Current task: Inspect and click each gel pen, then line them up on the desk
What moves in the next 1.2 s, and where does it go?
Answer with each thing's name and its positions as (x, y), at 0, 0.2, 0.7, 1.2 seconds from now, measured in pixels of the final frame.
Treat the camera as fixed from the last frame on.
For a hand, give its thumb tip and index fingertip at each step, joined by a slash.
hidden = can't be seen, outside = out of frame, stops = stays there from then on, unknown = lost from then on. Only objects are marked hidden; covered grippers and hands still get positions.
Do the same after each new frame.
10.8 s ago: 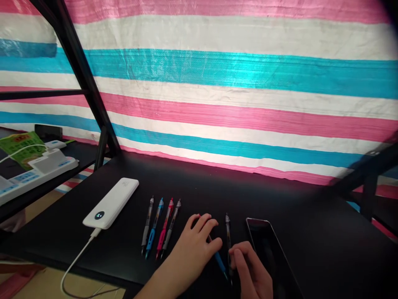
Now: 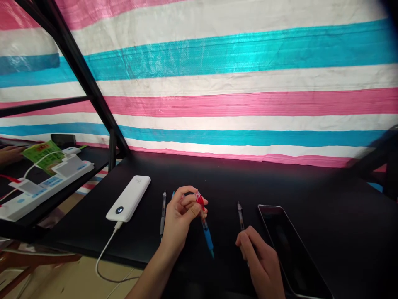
red gel pen with blue grip: (205, 226) (202, 218) (202, 217) (196, 215)
left hand: (204, 201)/(196, 193) (202, 195)/(195, 184) (204, 193)/(197, 185) (201, 198)/(205, 187)

